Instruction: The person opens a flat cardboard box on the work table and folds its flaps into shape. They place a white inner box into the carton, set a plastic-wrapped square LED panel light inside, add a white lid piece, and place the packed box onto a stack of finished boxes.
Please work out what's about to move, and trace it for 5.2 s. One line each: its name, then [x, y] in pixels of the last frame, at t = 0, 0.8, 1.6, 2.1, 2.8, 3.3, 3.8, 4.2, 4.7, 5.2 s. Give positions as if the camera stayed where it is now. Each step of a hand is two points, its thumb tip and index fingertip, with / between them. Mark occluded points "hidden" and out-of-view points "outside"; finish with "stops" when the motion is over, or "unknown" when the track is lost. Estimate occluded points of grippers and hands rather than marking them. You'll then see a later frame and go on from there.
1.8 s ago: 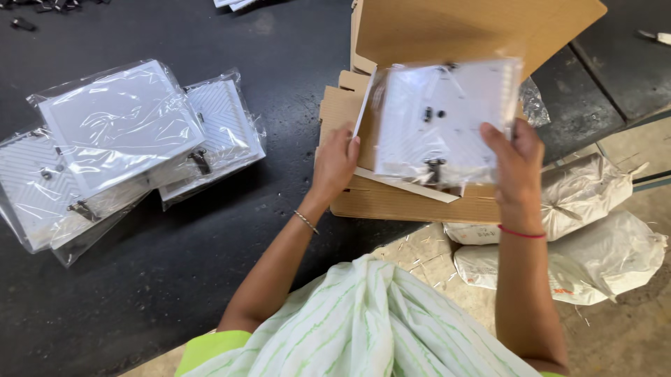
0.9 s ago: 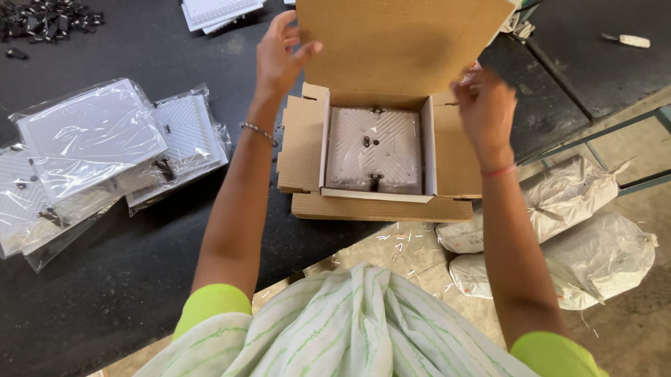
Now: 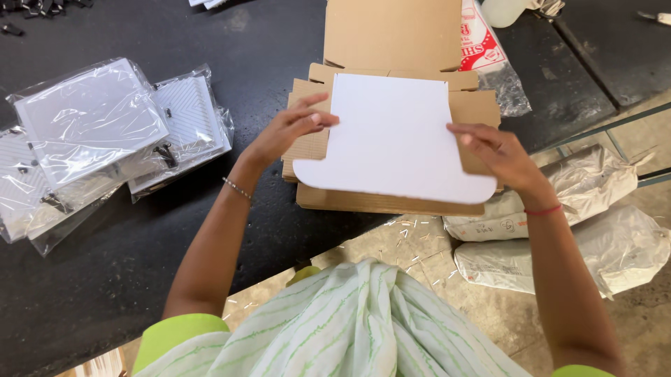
white cardboard mailer box: [391, 136] [389, 131] [386, 55] [390, 49] [384, 55] [384, 63] [385, 63] [390, 61] [393, 63] [397, 128]
left hand: [322, 121]/[335, 118] [336, 176]/[324, 117] outside outside outside outside/[378, 17] outside/[376, 19] outside/[383, 20] outside/[381, 19] [385, 141]/[382, 94]
right hand: [459, 146]/[451, 127] [443, 190]/[451, 139] [504, 11]/[506, 7] [499, 2]/outside [482, 35]/[480, 34] [443, 90]/[450, 78] [451, 131]/[456, 133] [356, 129]/[362, 95] [303, 202]/[300, 203] [470, 146]/[415, 151]

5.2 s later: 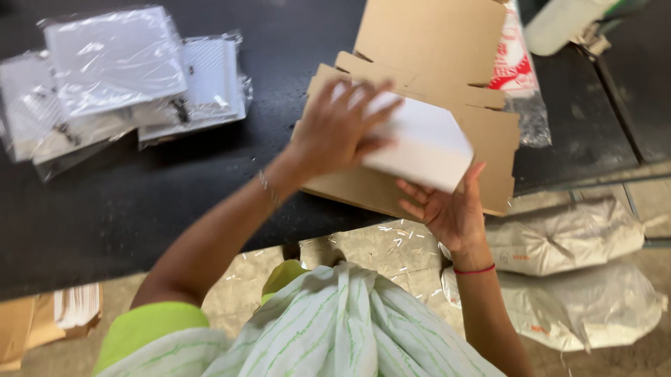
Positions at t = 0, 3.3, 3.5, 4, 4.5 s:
white cardboard mailer box: [425, 84] [425, 84] [425, 84] [398, 122] [394, 124]
right hand: [476, 170]/[423, 163] [216, 219]/[216, 212] [299, 195]/[304, 184] [373, 92]/[399, 66] [388, 195]/[398, 171]

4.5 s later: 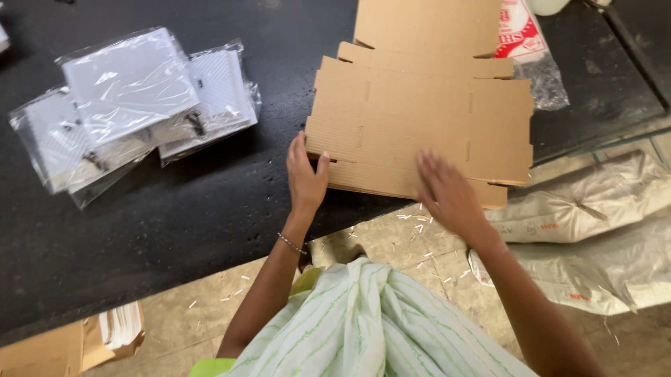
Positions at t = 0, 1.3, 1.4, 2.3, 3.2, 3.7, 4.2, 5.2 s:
white cardboard mailer box: [417, 110] [416, 99] [418, 96] [427, 95] [416, 100] [415, 103] [413, 111] [410, 110]
left hand: [323, 154]/[299, 134] [330, 137]/[333, 128] [342, 140]/[343, 127] [390, 90]/[372, 83] [385, 86]/[381, 70] [379, 45]/[375, 60] [340, 49]/[355, 56] [361, 187]/[363, 163]
right hand: [417, 185]/[424, 159] [507, 162]/[505, 147] [497, 158]/[498, 145] [479, 98]/[467, 102] [448, 98]/[460, 72] [468, 59]/[461, 70] [530, 78]/[497, 79] [402, 213]/[396, 193]

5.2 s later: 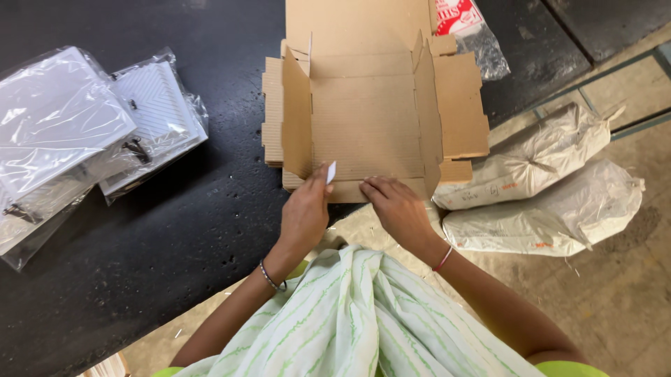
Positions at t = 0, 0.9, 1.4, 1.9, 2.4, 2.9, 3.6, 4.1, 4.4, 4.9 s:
white cardboard mailer box: [363, 103] [366, 104] [364, 110] [365, 114] [367, 101] [371, 88] [381, 92] [377, 97] [404, 78] [400, 83]
left hand: [329, 185]/[326, 161] [288, 43]/[307, 51] [286, 77]/[312, 85] [280, 81]/[308, 84] [280, 89]/[308, 92] [308, 84]/[298, 66] [340, 87]/[304, 71] [326, 95]/[291, 64] [353, 148]/[340, 130] [388, 149]/[367, 132]
right hand: [373, 203]/[364, 184] [384, 199]/[377, 191] [409, 170]/[405, 151] [446, 79]/[443, 91] [415, 209]/[401, 193] [387, 173]/[371, 163] [367, 177]/[361, 166] [337, 172]/[352, 156] [407, 158]/[403, 146] [389, 147]/[405, 145]

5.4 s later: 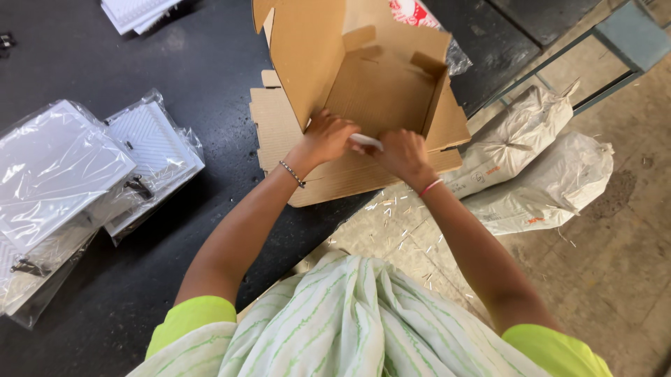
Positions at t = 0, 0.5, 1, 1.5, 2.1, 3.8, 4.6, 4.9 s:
white cardboard mailer box: [375, 82] [367, 92] [347, 82] [353, 91] [348, 83] [338, 87] [324, 96] [325, 63]
plastic-wrapped square LED panel: [52, 176] [52, 176] [52, 176] [52, 176] [52, 176] [64, 162] [2, 151] [252, 118]
left hand: [358, 144]/[352, 134] [353, 133]/[350, 114] [311, 128]/[315, 107] [333, 146]/[329, 147] [347, 141]/[337, 134] [127, 172]/[100, 179] [20, 212]/[31, 208] [176, 162]/[166, 144]
right hand: [361, 152]/[382, 151] [450, 99]/[441, 86] [426, 134]/[409, 113] [422, 142]/[406, 120] [406, 115]/[390, 112] [392, 88]/[381, 82] [334, 155]/[325, 149] [379, 103]/[325, 130]

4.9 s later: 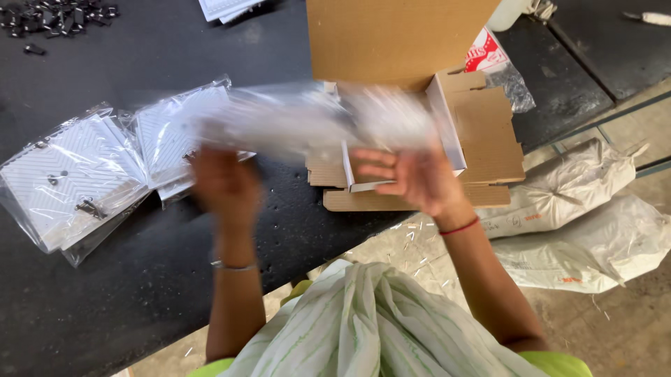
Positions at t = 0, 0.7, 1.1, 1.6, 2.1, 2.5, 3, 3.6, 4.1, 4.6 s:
white cardboard mailer box: [404, 79] [404, 79] [400, 92] [414, 100] [410, 136] [408, 133] [429, 92] [422, 75] [420, 73] [430, 64]
plastic-wrapped square LED panel: [315, 120] [390, 129] [389, 135] [389, 135] hidden hidden hidden hidden hidden hidden
left hand: [237, 148]/[233, 130] [315, 126]/[303, 97] [321, 22]/outside [343, 95]/[331, 63] [359, 198]/[341, 159] [357, 191]/[343, 149] [353, 52]/[333, 32] outside outside/[343, 2] [372, 27]/[347, 39]
right hand: [439, 129]/[378, 144] [426, 114]/[427, 93] [459, 23]/[480, 5] [466, 88]/[462, 65] [452, 187]/[443, 137] [444, 181]/[445, 136] [488, 54]/[509, 17] [501, 7]/outside [503, 23]/outside [493, 57]/[489, 54]

